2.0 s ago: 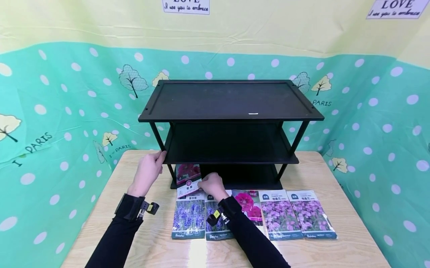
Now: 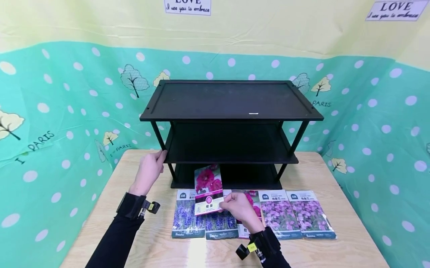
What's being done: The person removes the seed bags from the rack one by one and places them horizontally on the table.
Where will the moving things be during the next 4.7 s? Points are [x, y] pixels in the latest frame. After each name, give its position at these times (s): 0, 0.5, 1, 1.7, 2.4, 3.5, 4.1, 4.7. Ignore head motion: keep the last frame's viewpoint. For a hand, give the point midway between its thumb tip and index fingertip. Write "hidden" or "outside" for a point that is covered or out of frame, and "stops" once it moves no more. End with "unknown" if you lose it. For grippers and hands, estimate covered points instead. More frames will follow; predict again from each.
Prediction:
pink hollyhock seed packet: [208, 190] [204, 194] [201, 191] [194, 196] [188, 198] [178, 211] [174, 214] [171, 217]
right hand: [222, 208] [217, 211] [215, 209] [207, 214] [200, 216] [187, 226] [184, 231] [181, 237]

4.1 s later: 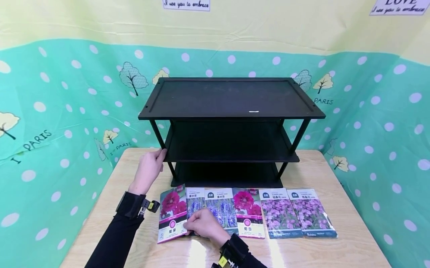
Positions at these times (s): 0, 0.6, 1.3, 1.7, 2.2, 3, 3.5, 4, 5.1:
pink hollyhock seed packet: [173, 213] [171, 216] [169, 215] [169, 213] [169, 209] [166, 208] [162, 210] [160, 210] [156, 210]
right hand: [183, 230] [181, 236] [177, 233] [177, 231] [177, 228] [177, 228] [173, 230] [170, 230] [165, 232]

